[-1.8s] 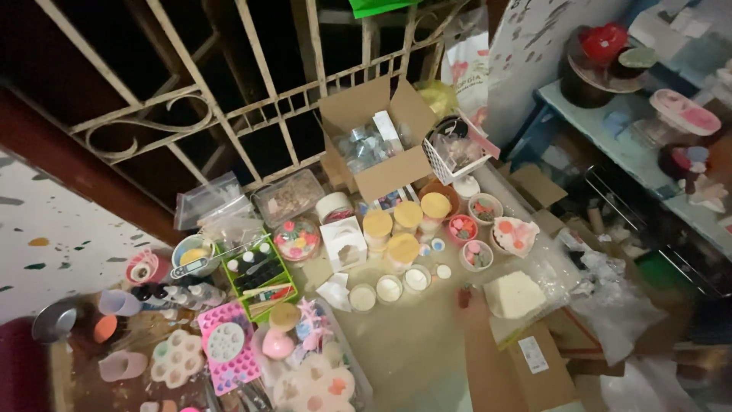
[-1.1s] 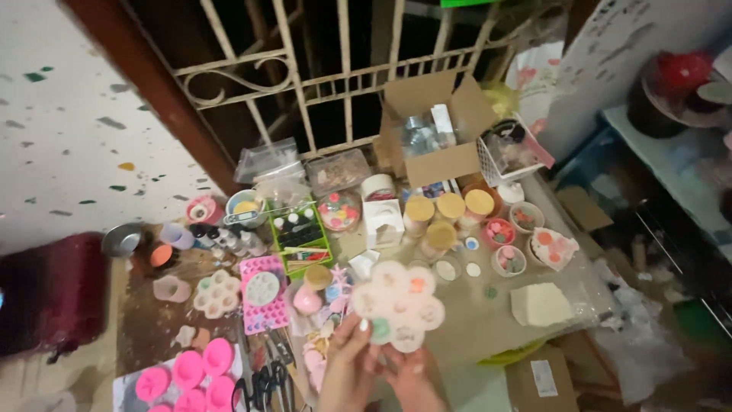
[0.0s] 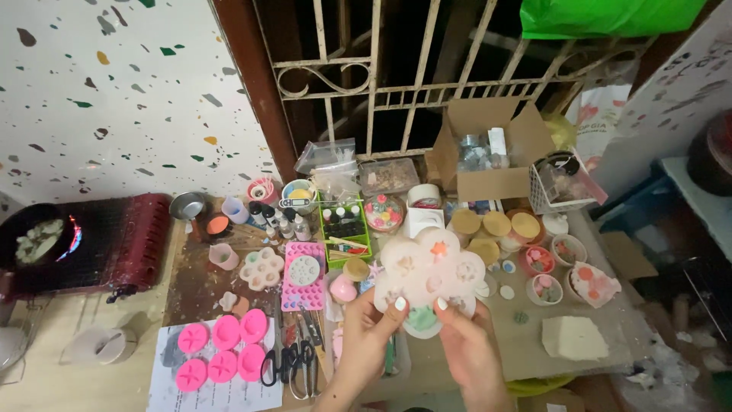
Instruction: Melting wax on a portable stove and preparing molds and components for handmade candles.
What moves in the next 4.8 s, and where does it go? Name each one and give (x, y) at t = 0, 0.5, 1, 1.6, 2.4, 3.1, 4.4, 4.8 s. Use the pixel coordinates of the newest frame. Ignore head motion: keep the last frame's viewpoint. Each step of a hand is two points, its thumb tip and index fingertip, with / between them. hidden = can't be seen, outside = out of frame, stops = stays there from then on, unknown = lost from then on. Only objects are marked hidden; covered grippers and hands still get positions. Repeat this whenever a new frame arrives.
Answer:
pale pink flower-shaped silicone mold: (432, 283) (410, 290) (395, 283) (401, 288) (413, 294) (404, 295) (417, 308) (406, 283)
green wax flower: (422, 317) (415, 326) (411, 319) (417, 327) (427, 334) hidden (527, 334) (527, 334)
left hand: (402, 301)/(409, 293) (397, 310)/(400, 290) (391, 302)/(391, 283) (391, 302)/(401, 285) (400, 312)/(405, 291) (412, 314)/(413, 306) (407, 322)/(405, 297) (408, 302)/(393, 274)
right hand: (444, 303)/(437, 278) (438, 306)/(433, 278) (424, 321)/(421, 303) (438, 327)/(425, 315) (454, 330)/(442, 309) (431, 333)/(421, 306) (468, 317)/(448, 302) (443, 305)/(434, 288)

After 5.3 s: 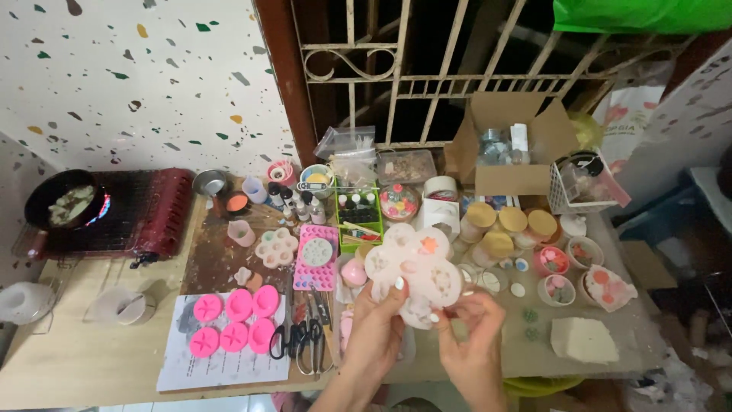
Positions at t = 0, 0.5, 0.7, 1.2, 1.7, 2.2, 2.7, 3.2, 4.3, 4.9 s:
pale pink flower-shaped silicone mold: (412, 272) (418, 276) (420, 286) (423, 288) (417, 292) (413, 287) (415, 293) (347, 289) (432, 332) (452, 306)
left hand: (400, 282)/(400, 262) (405, 285)/(405, 270) (407, 286)/(418, 278) (411, 289)/(423, 281) (416, 296)/(403, 281) (415, 301)/(403, 278) (409, 311)/(395, 289) (329, 303)/(315, 283) (401, 295)/(429, 294) (395, 281)/(433, 272)
right hand: (439, 315)/(470, 295) (441, 322)/(438, 300) (438, 325)/(441, 306) (448, 331)/(443, 314) (459, 309)/(456, 307) (427, 322)/(432, 319) (418, 329)/(430, 328) (409, 291)/(402, 291) outside (540, 339)/(539, 328)

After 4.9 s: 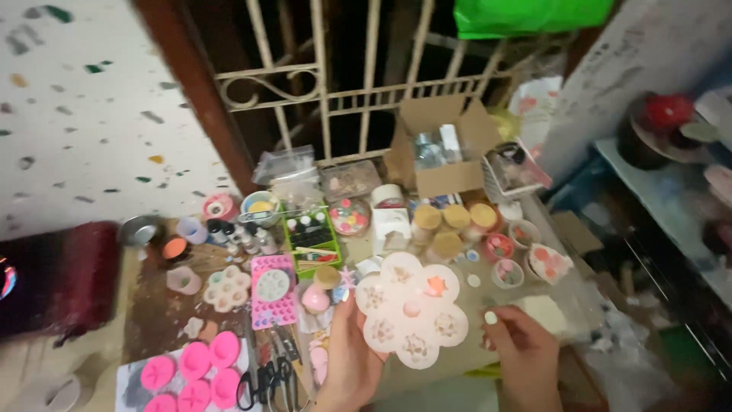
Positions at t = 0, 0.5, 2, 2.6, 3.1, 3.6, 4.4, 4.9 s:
pale pink flower-shaped silicone mold: (411, 309) (326, 299) (153, 300) stops
translucent pink measuring cup: (183, 280) (183, 280) (168, 270) outside outside outside outside outside
left hand: (347, 298)/(383, 281) (238, 307)/(279, 282) (170, 408)/(174, 395) (28, 333)/(78, 312) unknown
right hand: (491, 323)/(488, 313) (327, 364)/(330, 328) (182, 285)/(200, 261) (40, 375)/(57, 323) unknown

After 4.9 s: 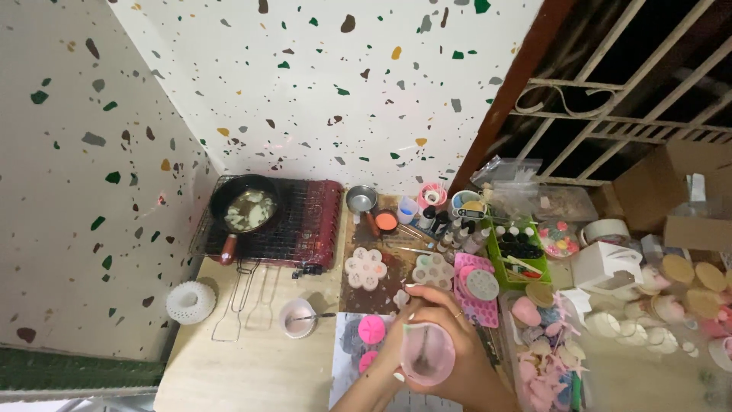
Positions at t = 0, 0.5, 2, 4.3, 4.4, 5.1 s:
translucent pink measuring cup: (427, 353) (434, 330) (412, 267) (401, 244) stops
metal spoon: (315, 316) (315, 316) (315, 316) (315, 316) (315, 316) (265, 214)
left hand: (423, 303)/(437, 304) (407, 317)/(418, 299) unknown
right hand: (398, 374)/(413, 320) (408, 349)/(422, 309) (406, 274)/(416, 257) (419, 257)/(419, 253) (388, 297)/(387, 290) (290, 229)/(291, 222)

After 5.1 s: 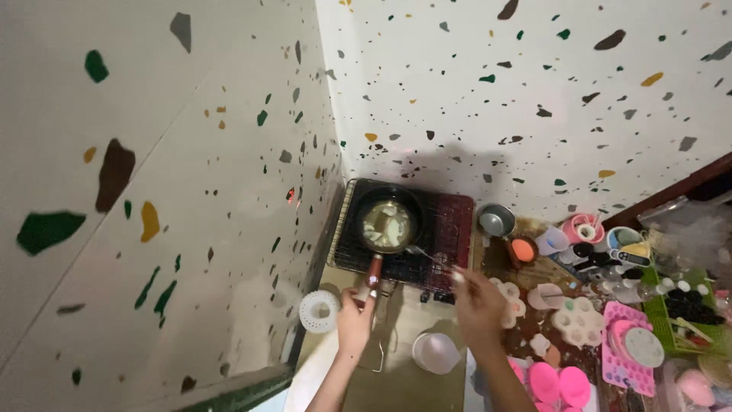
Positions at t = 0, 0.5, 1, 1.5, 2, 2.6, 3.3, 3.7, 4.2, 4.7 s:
metal spoon: (432, 259) (398, 224) (406, 237) (390, 229) (416, 223) (378, 243) (409, 221) (401, 240) (382, 240) (410, 222)
left hand: (369, 299)/(356, 292) (376, 290)/(365, 279) (366, 302)/(354, 288) (351, 331)/(340, 316) (346, 340)/(336, 323) (343, 349)/(335, 331) (343, 354)/(338, 337) (344, 354)/(338, 337) (342, 358)/(337, 339) (342, 364)/(339, 343)
right hand: (460, 283)/(459, 273) (406, 233)/(405, 225) (423, 245)/(421, 239) (406, 245)/(405, 240) (428, 239)/(428, 231) (395, 257)/(395, 250) (424, 243)/(424, 235) (407, 253)/(406, 245) (400, 258)/(400, 252) (424, 256)/(422, 243)

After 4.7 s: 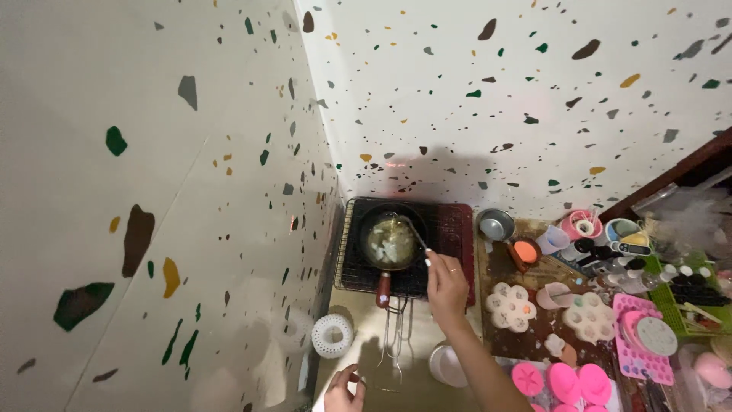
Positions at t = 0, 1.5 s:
metal spoon: (415, 233) (421, 350)
left hand: (360, 382)/(355, 361) outside
right hand: (432, 265)/(429, 253) (446, 350)/(426, 353)

